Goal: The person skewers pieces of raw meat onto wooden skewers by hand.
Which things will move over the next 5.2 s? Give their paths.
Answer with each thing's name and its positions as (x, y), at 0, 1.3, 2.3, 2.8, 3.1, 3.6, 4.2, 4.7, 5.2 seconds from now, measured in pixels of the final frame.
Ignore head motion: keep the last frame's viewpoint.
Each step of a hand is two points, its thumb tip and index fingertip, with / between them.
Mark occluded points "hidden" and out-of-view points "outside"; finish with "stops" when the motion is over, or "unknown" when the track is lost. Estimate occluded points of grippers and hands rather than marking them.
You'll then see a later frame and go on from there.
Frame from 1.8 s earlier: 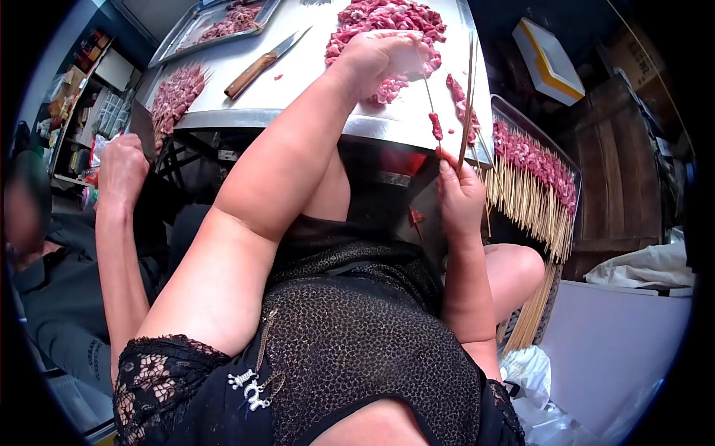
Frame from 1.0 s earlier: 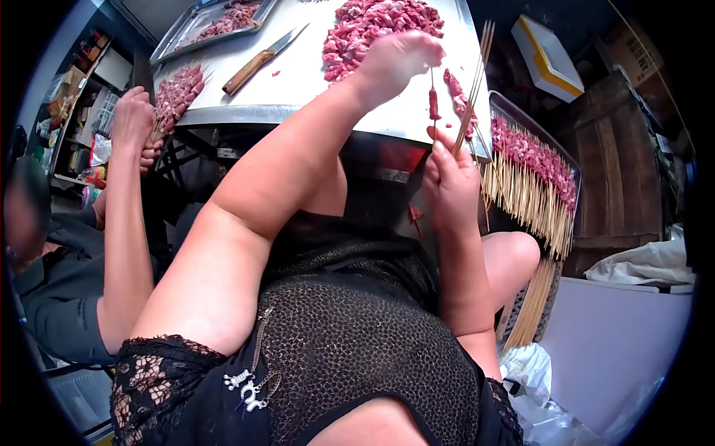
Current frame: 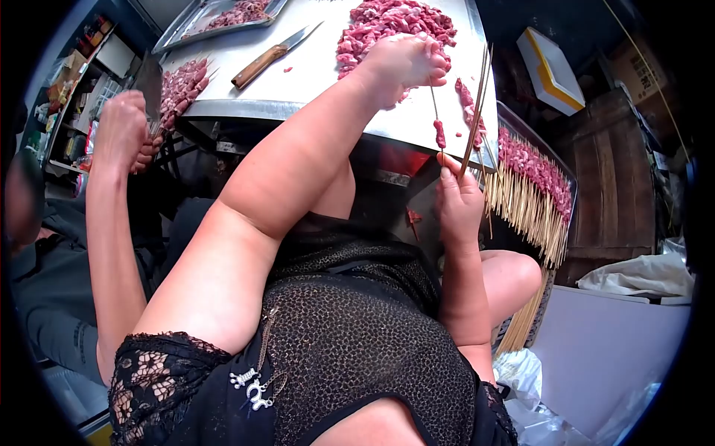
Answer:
wooden skewer with meat: (439, 129) (435, 124) (433, 117) (479, 100) (474, 100) (432, 118) (438, 116) (446, 113) (443, 113)
bunch of bare wooden skewers: (476, 114) (461, 106) (475, 102) (516, 112) (510, 116) (466, 110) (472, 109) (480, 106) (482, 109)
left hand: (421, 41)/(435, 50) (411, 29)/(428, 39) (432, 54)/(446, 63) (409, 31)/(418, 24) (406, 46)/(415, 42) (413, 28)/(422, 35) (426, 32)/(435, 39) (438, 44)/(445, 52) (418, 28)/(436, 35)
right hand: (444, 170)/(439, 156) (441, 167)/(438, 155) (439, 158)/(431, 144) (474, 153)/(468, 137) (469, 161)/(464, 143) (440, 162)/(433, 148) (446, 164)/(440, 151) (450, 161)/(445, 145) (451, 161)/(447, 147)

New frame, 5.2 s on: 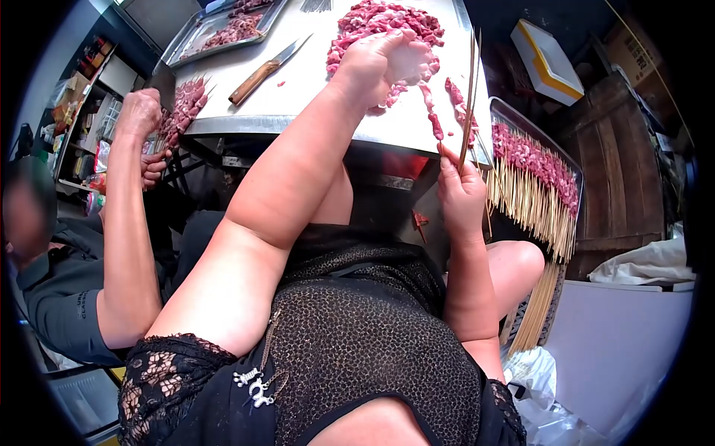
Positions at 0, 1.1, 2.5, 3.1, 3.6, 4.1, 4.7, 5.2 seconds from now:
wooden skewer with meat: (431, 114) (436, 114) (451, 93) (431, 108) (432, 105) (429, 106) (433, 109) (453, 91)
bunch of bare wooden skewers: (469, 106) (472, 103) (493, 110) (467, 111) (469, 111) (469, 110) (474, 111) (493, 114)
left hand: (396, 32)/(415, 36) (428, 69)/(437, 79) (386, 52)/(389, 48) (385, 33)/(390, 37) (398, 42)/(407, 38) (428, 61)/(432, 54) (435, 78)/(445, 78) (462, 115)/(463, 123)
right hand: (443, 161)/(438, 147) (445, 159)/(438, 144) (457, 164)/(451, 150) (446, 165)/(443, 152) (445, 165)/(443, 150) (440, 161)/(435, 149) (439, 160)/(432, 146) (453, 161)/(448, 144)

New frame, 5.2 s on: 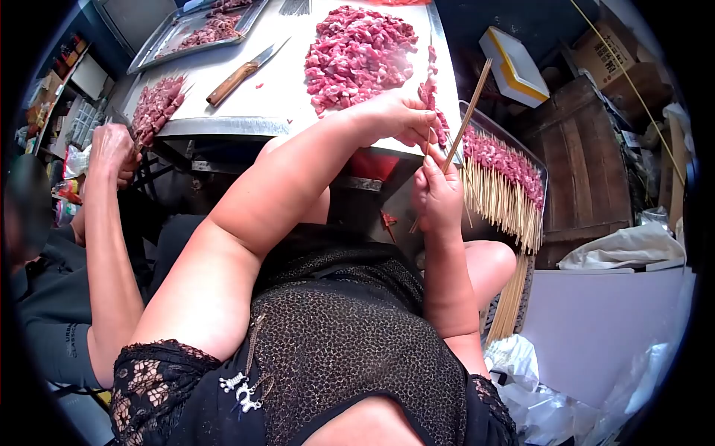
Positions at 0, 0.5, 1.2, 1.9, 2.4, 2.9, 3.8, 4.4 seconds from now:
wooden skewer with meat: (430, 95) (441, 121) (447, 117) (447, 117) (447, 117) hidden hidden hidden
bunch of bare wooden skewers: (467, 116) (469, 129) (422, 168) (423, 109) (431, 106) (458, 111) (434, 111) (434, 107)
wooden skewer with meat: hidden hidden hidden (407, 111) (401, 105) (426, 105) (406, 108) (410, 111)
left hand: (439, 118)/(438, 124) (357, 35)/(358, 27) (395, 71)/(392, 64) (377, 39)/(389, 46) (377, 33)/(397, 42) (387, 62)/(394, 57) (390, 45)/(403, 52) (394, 49)/(406, 58)
right hand: (429, 159)/(424, 144) (480, 166)/(473, 158) (401, 206)/(391, 198) (418, 155)/(405, 160) (417, 157)/(413, 147) (431, 160)/(427, 150) (420, 160)/(415, 152) (421, 154)/(416, 145)

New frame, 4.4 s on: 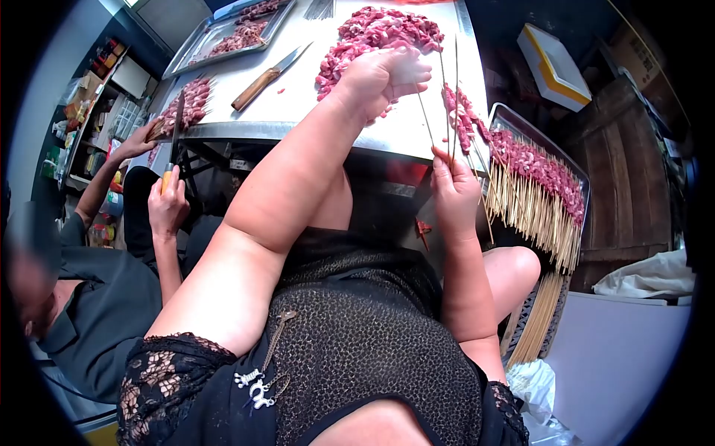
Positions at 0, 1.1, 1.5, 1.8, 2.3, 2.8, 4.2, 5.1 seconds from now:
bunch of bare wooden skewers: (451, 109) (467, 101) (471, 104) (457, 109) (432, 112) (432, 109) (444, 108) (480, 95)
wooden skewer with meat: (425, 114) (433, 98) (437, 101) (426, 109) (405, 113) (405, 112) (414, 112) (440, 82)
left hand: (402, 48)/(416, 57) (373, 50)/(378, 40) (370, 80)/(377, 74) (371, 46)/(376, 50) (377, 46)/(386, 43) (373, 40)/(382, 32) (394, 50)/(414, 50) (400, 43)/(407, 37)
right hand: (437, 161)/(433, 151) (443, 159)/(438, 147) (448, 163)/(443, 149) (440, 165)/(434, 154) (424, 165)/(420, 158) (426, 168)/(422, 159) (425, 162)/(424, 149) (446, 148)/(439, 135)

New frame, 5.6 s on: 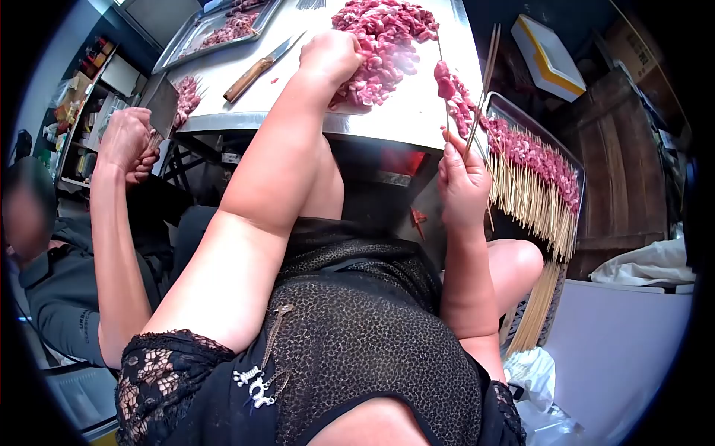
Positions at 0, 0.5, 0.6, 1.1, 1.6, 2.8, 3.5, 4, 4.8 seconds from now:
bunch of bare wooden skewers: (483, 95) (442, 97) (442, 98) (440, 91) (442, 94) (447, 108) (494, 93) (480, 92) (441, 100)
wooden skewer with meat: (445, 84) (408, 96) (408, 95) (409, 90) (411, 93) (416, 94) (449, 74) (437, 80) (408, 100)
left hand: (359, 58)/(357, 53) (380, 30)/(401, 37) (378, 29)/(399, 34) (382, 28)/(400, 34) (383, 28)/(396, 31) (397, 39)/(413, 42) (376, 23)/(378, 25) (369, 38)/(376, 41) (352, 26)/(367, 27)
right hand: (449, 147)/(444, 132) (425, 154)/(419, 141) (426, 153)/(420, 140) (423, 150)/(420, 138) (431, 152)/(428, 140) (428, 143)/(423, 128) (456, 145)/(451, 128) (447, 150)/(442, 134) (426, 157)/(424, 142)

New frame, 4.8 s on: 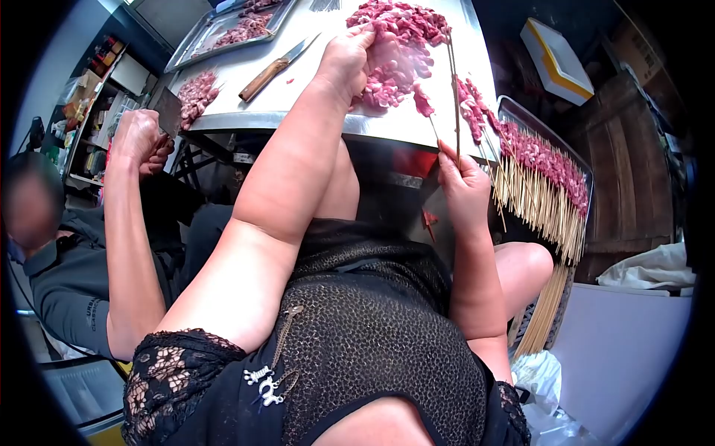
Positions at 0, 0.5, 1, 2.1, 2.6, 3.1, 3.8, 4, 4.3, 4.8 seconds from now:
bunch of bare wooden skewers: (456, 103) (454, 98) (452, 100) (466, 90) (451, 94) (452, 91) (453, 87) (432, 96) (463, 105) (473, 104)
wooden skewer with meat: (423, 103) (422, 101) (425, 102) (427, 96) (423, 110) (502, 61) (478, 110) stops
bare wooden skewer: hidden hidden hidden hidden hidden hidden hidden (422, 90) (440, 100) (439, 106)
left hand: (370, 28)/(384, 30) (383, 24)/(397, 33) (388, 29)/(400, 33) (411, 41)/(427, 51) (392, 29)/(425, 50) (365, 22)/(381, 24) (424, 59)/(417, 53) (397, 25)/(405, 30) (389, 25)/(398, 29) (399, 23)/(404, 22)
right hand: (442, 158)/(439, 143) (443, 156)/(441, 143) (449, 154)/(447, 142) (438, 144)/(428, 133) (425, 141)/(419, 128) (525, 135)/(526, 114) (453, 137)/(442, 138) (443, 146)/(437, 153) (452, 146)/(450, 142) (448, 153)/(445, 143)

